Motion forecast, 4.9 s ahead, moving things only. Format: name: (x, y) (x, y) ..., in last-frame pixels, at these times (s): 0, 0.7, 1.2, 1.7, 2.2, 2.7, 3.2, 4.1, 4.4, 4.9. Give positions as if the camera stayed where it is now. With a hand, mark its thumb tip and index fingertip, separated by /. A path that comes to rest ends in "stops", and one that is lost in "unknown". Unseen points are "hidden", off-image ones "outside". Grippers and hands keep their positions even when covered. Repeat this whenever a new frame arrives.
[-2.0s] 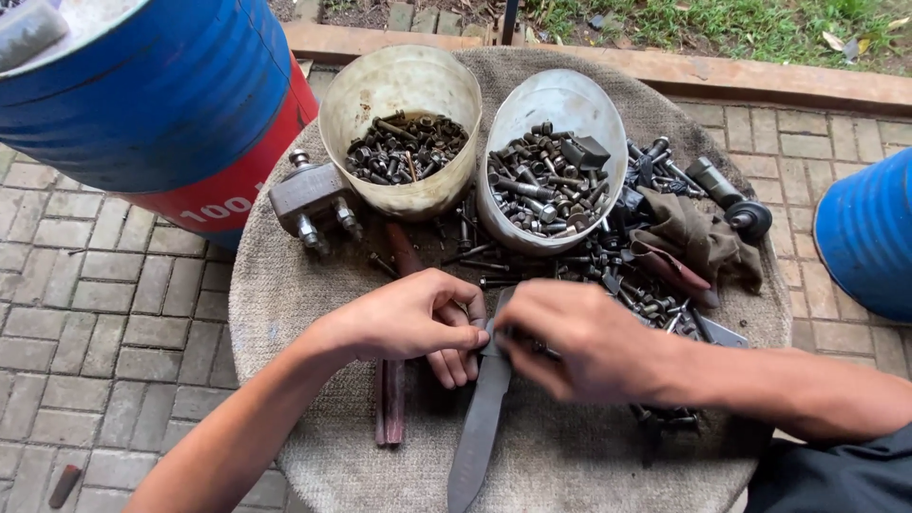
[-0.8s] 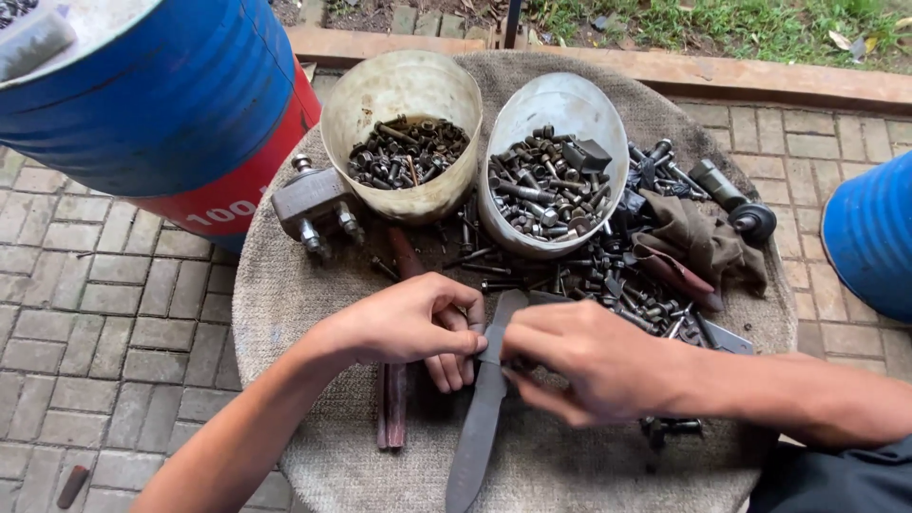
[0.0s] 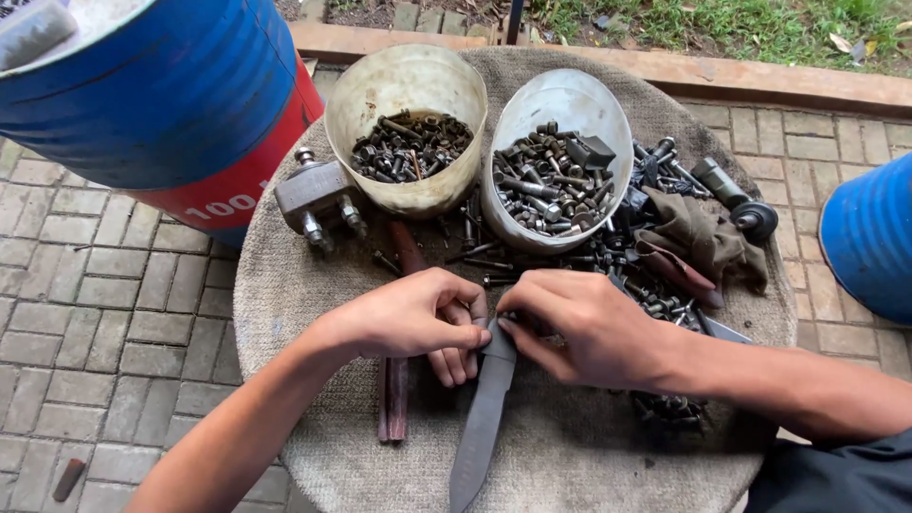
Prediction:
small gray sandpaper piece: (499, 342) (499, 342) (499, 353) (496, 356) (497, 361) (494, 355) (494, 355) (511, 338) (507, 341) (500, 336)
steel bolt: (522, 321) (524, 317) (523, 330) (525, 342) (526, 346) (524, 361) (528, 358) (561, 287) (552, 307) (537, 339)
right hand: (506, 321)/(504, 318) (507, 316)/(503, 313) (509, 326)/(509, 328) (507, 343)/(507, 340) (506, 343)/(507, 343) (506, 364)/(504, 359) (507, 359)/(509, 354) (565, 264)/(550, 286) (521, 344)/(513, 341) (518, 349)/(509, 340)

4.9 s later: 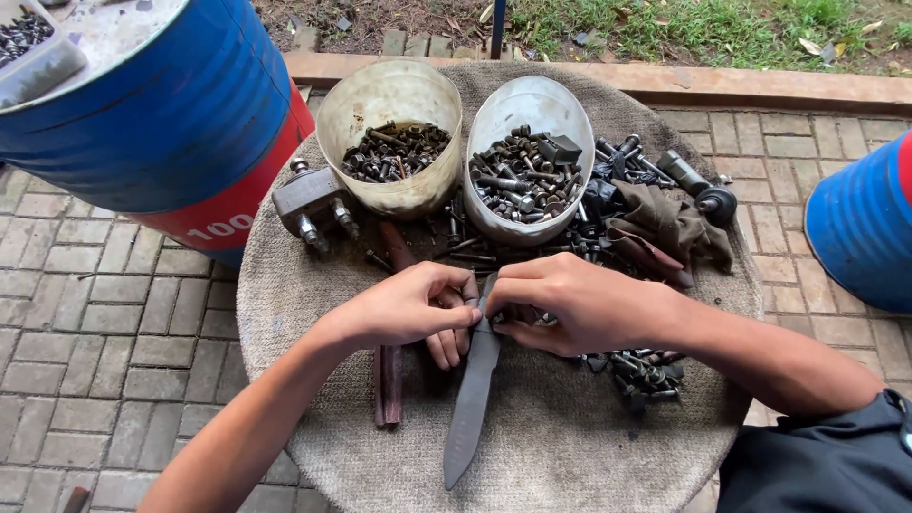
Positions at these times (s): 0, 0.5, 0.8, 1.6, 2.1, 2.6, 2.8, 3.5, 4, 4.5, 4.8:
left hand: (478, 323)/(476, 329) (478, 323)/(476, 326) (475, 324)/(475, 327) (482, 320)/(473, 329) (482, 323)/(473, 332) (478, 324)/(470, 331) (478, 325)/(470, 332) (477, 326)/(469, 333) (484, 295)/(496, 282) (478, 315)/(480, 278) (475, 315)/(479, 273)
right hand: (499, 325)/(490, 316) (498, 331)/(498, 330) (501, 319)/(499, 318) (499, 317)/(495, 313) (506, 313)/(500, 310) (506, 316)/(500, 310) (507, 310)/(503, 299) (507, 314)/(503, 301) (512, 290)/(512, 285) (504, 323)/(497, 320) (503, 323)/(496, 320)

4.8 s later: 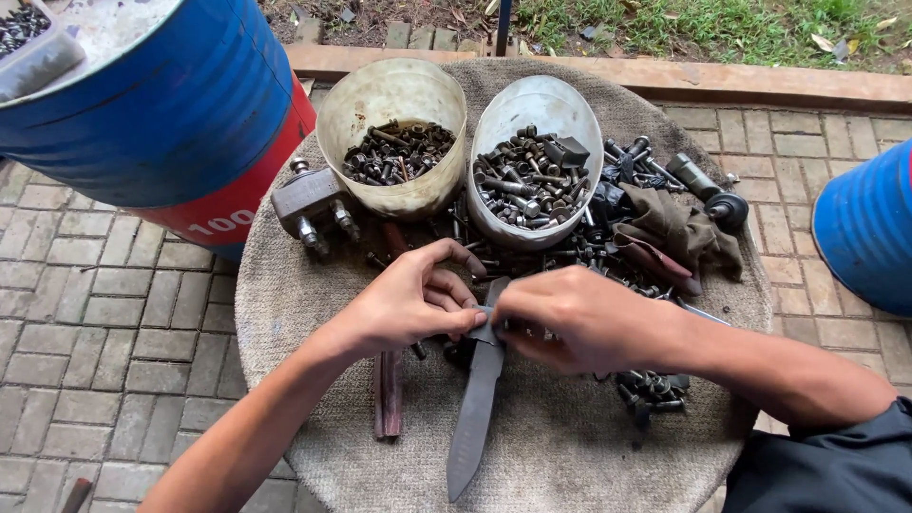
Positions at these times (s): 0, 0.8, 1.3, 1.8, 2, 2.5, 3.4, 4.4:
steel bolt: (520, 328) (519, 311) (522, 313) (527, 316) (522, 332) (522, 325) (538, 289) (537, 296)
left hand: (478, 322)/(482, 278) (479, 318)/(483, 268) (479, 319)/(485, 273) (478, 322)/(488, 276) (478, 322)/(488, 276) (477, 320)/(487, 278) (487, 323)/(489, 286) (488, 347)/(496, 297)
right hand: (506, 332)/(499, 329) (505, 317)/(504, 309) (506, 318)/(502, 311) (507, 320)/(501, 312) (507, 340)/(501, 334) (505, 331)/(498, 323) (514, 287)/(512, 285) (512, 283)/(498, 277)

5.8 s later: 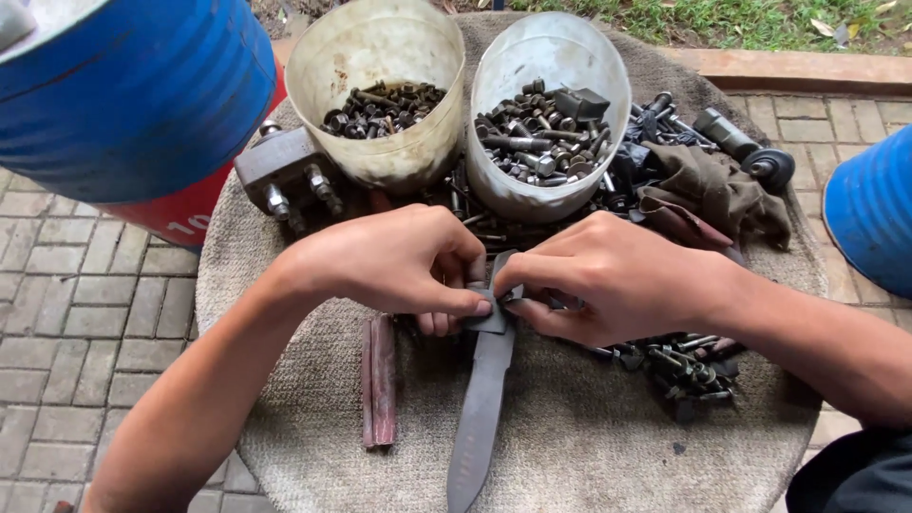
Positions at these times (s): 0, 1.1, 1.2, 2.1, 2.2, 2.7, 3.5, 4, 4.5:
steel bolt: (529, 296) (529, 318) (533, 301) (534, 305) (537, 327) (520, 308) (531, 308) (536, 294) (539, 313)
right hand: (515, 308)/(499, 296) (512, 336)/(500, 321) (508, 316)/(501, 300) (514, 315)/(505, 304) (519, 340)/(510, 328) (520, 325)/(523, 306) (519, 322)/(501, 311) (517, 305)/(527, 288) (519, 324)/(522, 309)

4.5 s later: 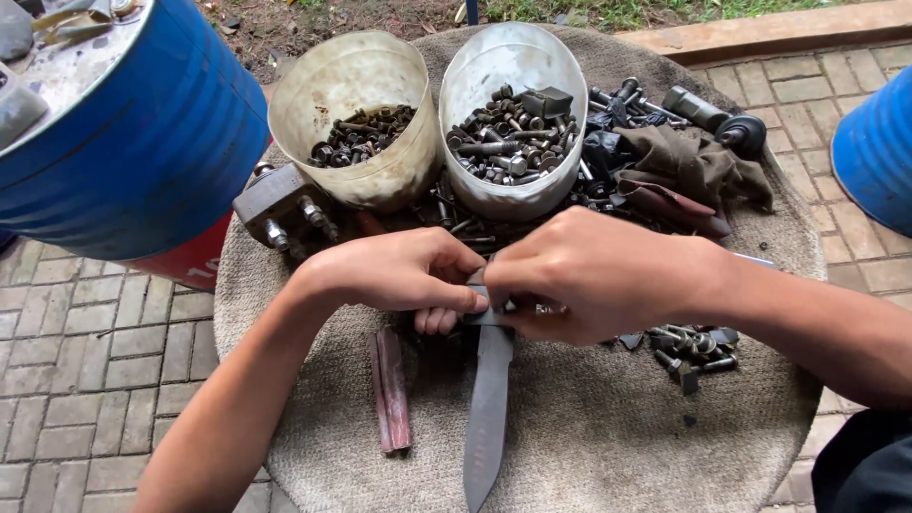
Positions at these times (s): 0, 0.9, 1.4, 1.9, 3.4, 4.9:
steel bolt: (527, 306) (522, 292) (528, 307) (527, 306) (518, 289) (531, 291)
left hand: (488, 306)/(468, 317) (487, 309)/(451, 316) (488, 308)/(462, 318) (484, 308)/(456, 317) (483, 303)/(455, 314) (483, 301)/(450, 307)
right hand: (510, 319)/(511, 304) (502, 299)/(512, 292) (509, 319)/(501, 303) (504, 315)/(504, 311) (499, 297)/(503, 288) (506, 299)/(497, 289)

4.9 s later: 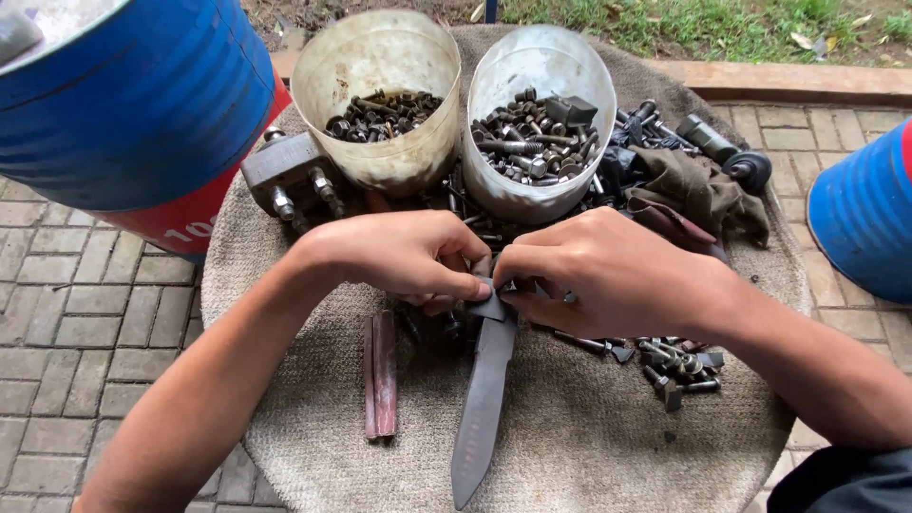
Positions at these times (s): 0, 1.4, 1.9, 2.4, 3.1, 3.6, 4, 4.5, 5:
steel bolt: (539, 291) (525, 298) (530, 303) (528, 308) (528, 293) (530, 284) (532, 308) (530, 291) (527, 292)
right hand: (513, 296)/(505, 285) (510, 303)/(510, 296) (514, 308)/(514, 297) (516, 318)/(511, 303) (520, 299)/(501, 291) (508, 292)/(515, 281) (510, 312)/(510, 306) (510, 299)/(516, 291) (511, 298)/(512, 290)

